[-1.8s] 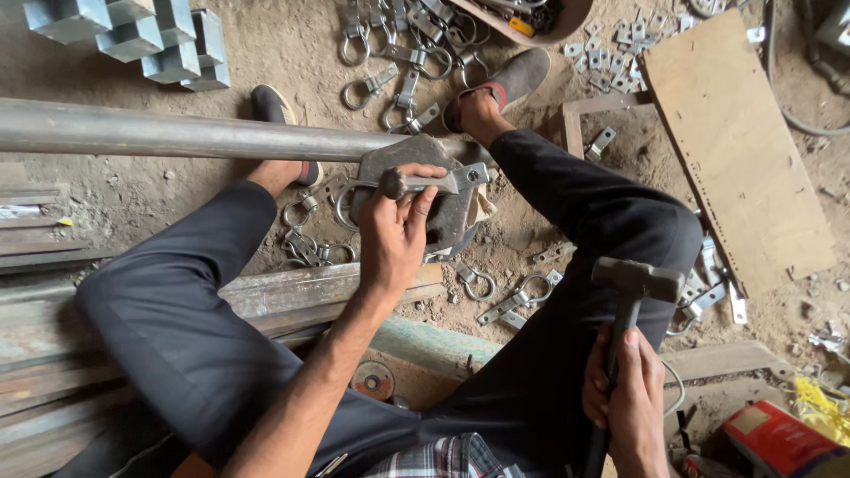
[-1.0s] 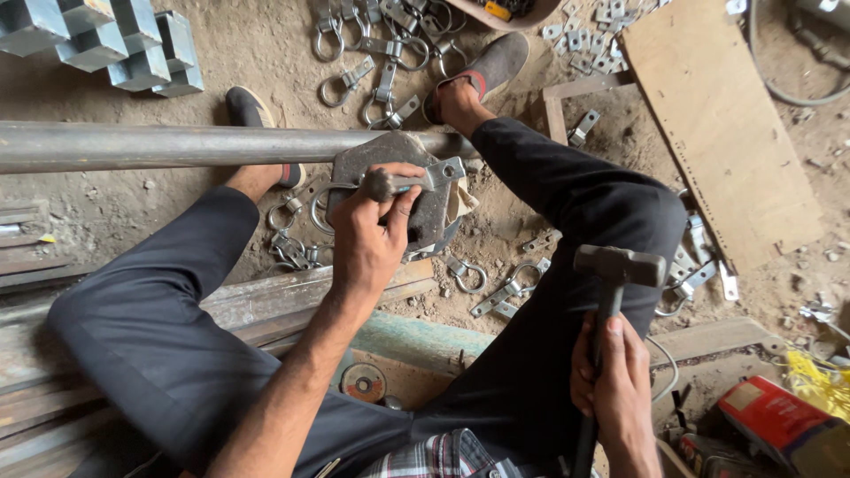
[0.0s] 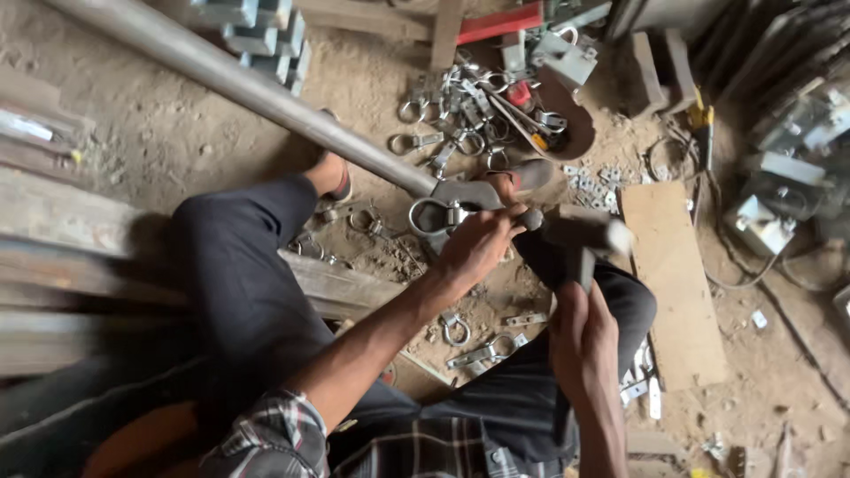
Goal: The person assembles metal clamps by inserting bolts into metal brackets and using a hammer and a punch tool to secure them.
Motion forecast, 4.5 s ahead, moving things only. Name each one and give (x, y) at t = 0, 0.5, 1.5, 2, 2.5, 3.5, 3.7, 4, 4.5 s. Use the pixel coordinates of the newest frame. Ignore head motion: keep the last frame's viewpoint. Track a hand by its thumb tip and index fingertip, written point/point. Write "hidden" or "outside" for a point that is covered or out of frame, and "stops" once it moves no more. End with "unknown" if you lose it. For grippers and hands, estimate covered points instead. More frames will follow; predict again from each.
small sledge hammer: (582, 260) (611, 355) (620, 340) (622, 337) (621, 338) (616, 338) (610, 340) (598, 360) (593, 367)
steel punch tool: (521, 220) (472, 190) (493, 195) (502, 194) (505, 191) (491, 194) (491, 193) (492, 198) (486, 198)
metal ring clamp with holed strap: (452, 214) (489, 215) (506, 209) stops
left hand: (510, 224)/(508, 224) (489, 193)/(489, 189) (506, 201)/(506, 192) (514, 201)/(510, 192) (517, 200)/(516, 194) (505, 198)/(505, 192) (504, 197)/(503, 190) (503, 204)/(503, 191) (496, 204)/(497, 190)
right hand: (568, 289)/(553, 304) (618, 371)/(587, 376) (623, 356)/(593, 363) (625, 354)/(594, 361) (624, 352)/(592, 361) (620, 355)/(591, 362) (612, 360)/(585, 363) (604, 381)/(574, 385) (593, 390)/(571, 388)

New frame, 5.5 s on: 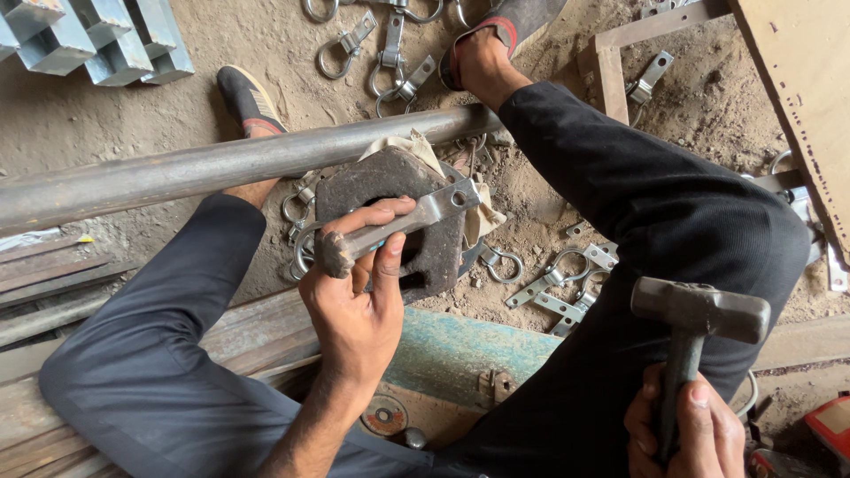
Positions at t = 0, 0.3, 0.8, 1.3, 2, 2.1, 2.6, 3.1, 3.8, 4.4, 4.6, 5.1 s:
small sledge hammer: (687, 347) (684, 349) (685, 351) (663, 349) (438, 309) (494, 344) (630, 406) (681, 385) (668, 370) (666, 369) (640, 375) hidden
steel punch tool: (373, 238) (376, 236) (389, 237) (403, 220) (414, 212) (425, 201) (298, 238) (285, 246) (340, 251) (368, 244) (380, 243) (414, 223)
metal ring clamp with holed strap: (441, 203) (441, 203) (441, 203) (441, 203) (441, 203) (441, 203) (348, 258) (352, 272) (348, 297) (181, 435) stops
left hand: (398, 237)/(390, 215) (400, 236)/(391, 214) (416, 232)/(404, 214) (425, 227)/(418, 208) (426, 233)/(424, 222) (429, 218)/(430, 206) (308, 249)/(318, 222) (300, 254)/(306, 228) (360, 260)/(373, 238) (386, 254)/(393, 242) (394, 267)/(392, 223) (414, 247)/(421, 220)
right hand: (689, 384)/(653, 382) (686, 390)/(652, 390) (688, 384)/(652, 381) (657, 376)/(629, 396) (466, 366)/(485, 363) (481, 377)/(485, 385) (638, 433)/(599, 434) (689, 421)/(639, 421) (676, 404)/(629, 410) (671, 406)/(627, 413) (642, 408)/(609, 421) outside

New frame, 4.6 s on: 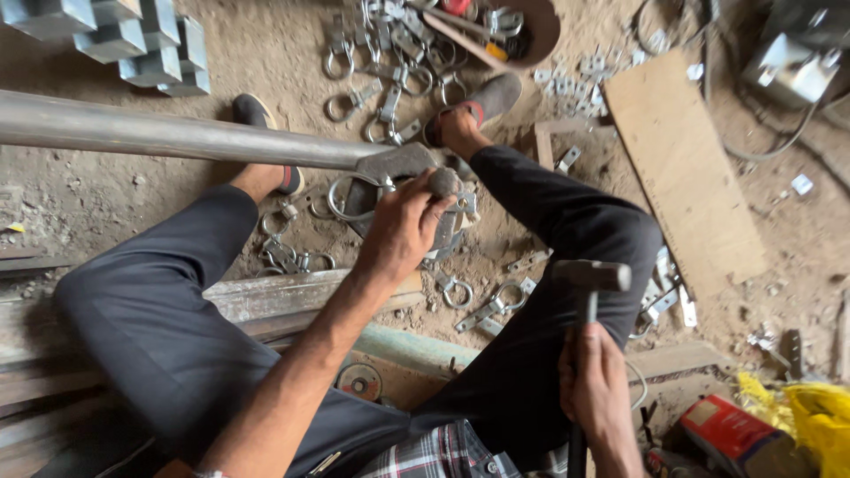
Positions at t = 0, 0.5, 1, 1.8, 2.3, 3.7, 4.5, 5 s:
small sledge hammer: (588, 305) outside (561, 313) (590, 321) (583, 323) (562, 288) (594, 317) (593, 314)
steel punch tool: (441, 186) (454, 186) (436, 167) (419, 188) (437, 175) (441, 163) (402, 173) (429, 161)
metal ring clamp with holed strap: (380, 194) (380, 194) (380, 194) (438, 203) (452, 194) (452, 194) (432, 192) (436, 191)
left hand: (452, 198)/(447, 177) (454, 200)/(455, 189) (449, 180)/(450, 181) (436, 197)/(436, 192) (453, 187)/(448, 174) (441, 181)/(446, 180) (421, 178)/(422, 175) (444, 171)/(437, 159)
right hand: (591, 325)/(567, 345) (701, 332)/(680, 357) (570, 336)/(541, 357) (598, 346)/(564, 358) (594, 344)/(557, 356) (567, 313)/(546, 338) (601, 340)/(567, 353) (601, 337)/(567, 351)

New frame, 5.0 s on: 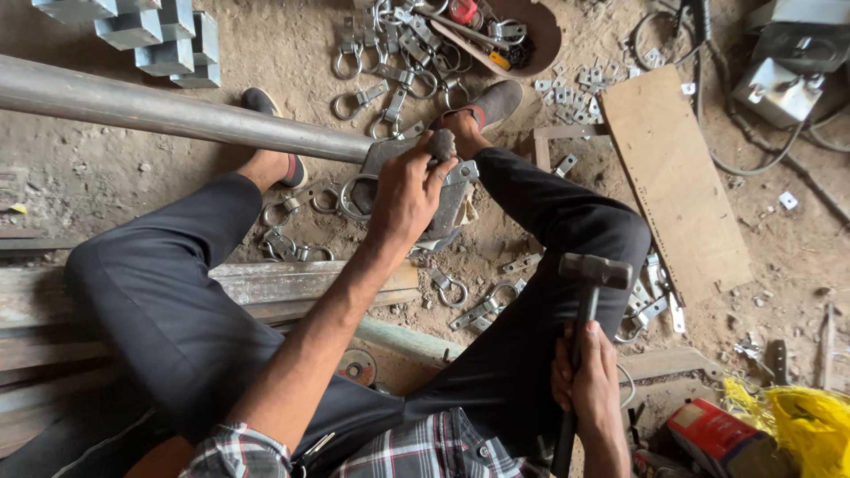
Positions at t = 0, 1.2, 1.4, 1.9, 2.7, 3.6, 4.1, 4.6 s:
small sledge hammer: (588, 300) (596, 249) (602, 302) (600, 290) (580, 284) (552, 225) (605, 282) (603, 266)
steel punch tool: (440, 149) (442, 146) (404, 142) (406, 153) (439, 154) (422, 154) (365, 154) (410, 148)
left hand: (454, 158)/(447, 147) (449, 156)/(453, 153) (414, 145)/(414, 135) (427, 160)/(429, 155) (447, 161)/(439, 151) (426, 162)/(430, 160) (375, 155)/(384, 149) (430, 152)/(432, 148)
right hand: (595, 322)/(563, 335) (595, 278)/(570, 304) (597, 325)/(569, 344) (601, 313)/(573, 325) (577, 305)/(558, 326) (546, 261)/(530, 284) (605, 306)/(576, 319) (602, 290)/(574, 307)

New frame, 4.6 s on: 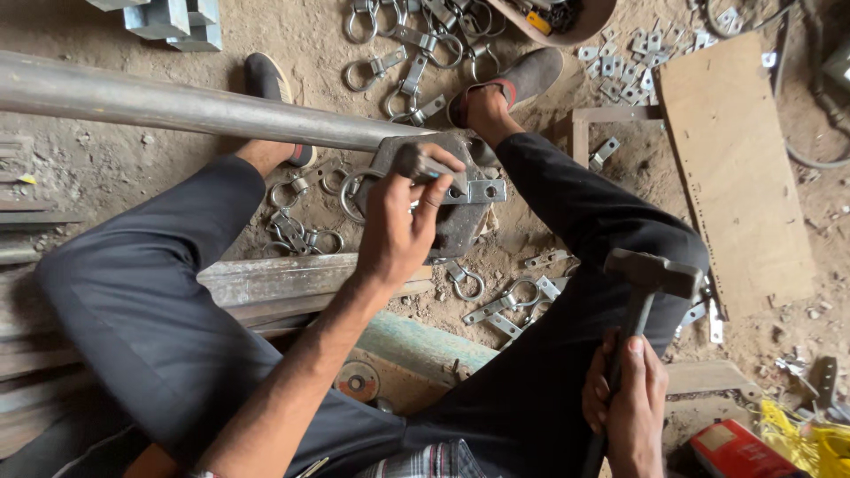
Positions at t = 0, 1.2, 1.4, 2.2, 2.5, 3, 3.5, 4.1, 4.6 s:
small sledge hammer: (640, 307) (689, 240) (813, 238) (618, 346) (616, 337) (612, 331) outside (624, 300) (612, 309)
steel punch tool: (425, 166) (477, 171) (481, 172) (408, 174) (432, 179) (454, 176) (477, 184) (411, 239) (362, 229)
left hand: (448, 172)/(452, 165) (483, 189)/(479, 177) (482, 187)/(480, 172) (425, 187)/(428, 173) (449, 190)/(457, 186) (467, 191)/(466, 182) (479, 196)/(477, 188) (440, 234)/(441, 217) (403, 246)/(397, 244)
right hand: (637, 335)/(602, 348) (611, 311)/(598, 326) (566, 237)/(568, 257) (626, 376)/(581, 386) (621, 369)/(583, 378) (618, 364)/(579, 375) (701, 402)/(663, 427) (634, 344)/(594, 361) (624, 346)/(576, 346)

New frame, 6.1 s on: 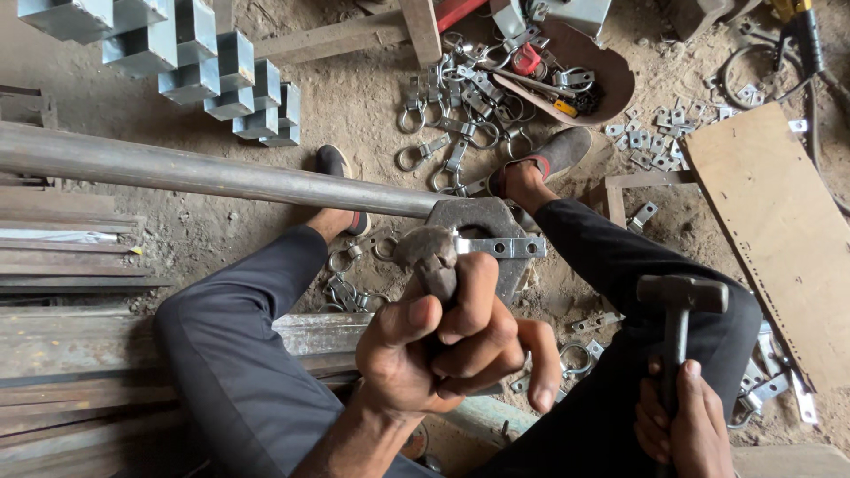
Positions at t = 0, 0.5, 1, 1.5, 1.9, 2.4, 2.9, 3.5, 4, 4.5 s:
small sledge hammer: (676, 328) (675, 330) (678, 328) (677, 327) (664, 328) (585, 281) (677, 257) (707, 399) (689, 381) (679, 382)
steel punch tool: (433, 263) (494, 215) (492, 218) (490, 224) (504, 223) (511, 225) (518, 226) (453, 230) (459, 237) (472, 244)
metal ring clamp with holed strap: (478, 247) (478, 247) (478, 247) (478, 247) (443, 244) (440, 245) (442, 246) (475, 260) (485, 250) (487, 248)
left hand: (413, 299)/(439, 335) (515, 233)/(516, 227) (506, 227)/(507, 215) (508, 230)/(508, 224) (518, 236)/(526, 225) (512, 241)/(516, 210) (512, 243)/(514, 206) (465, 233)/(475, 233) (473, 243)/(479, 241) (487, 252)/(494, 242)
right hand: (693, 355)/(646, 369) (691, 361)/(645, 372) (694, 361)/(647, 372) (691, 357)/(642, 370) (676, 367)/(636, 371) (568, 334)/(582, 349) (588, 313)/(584, 335) (715, 436)/(662, 427) (695, 418)/(651, 433) (691, 423)/(640, 435)

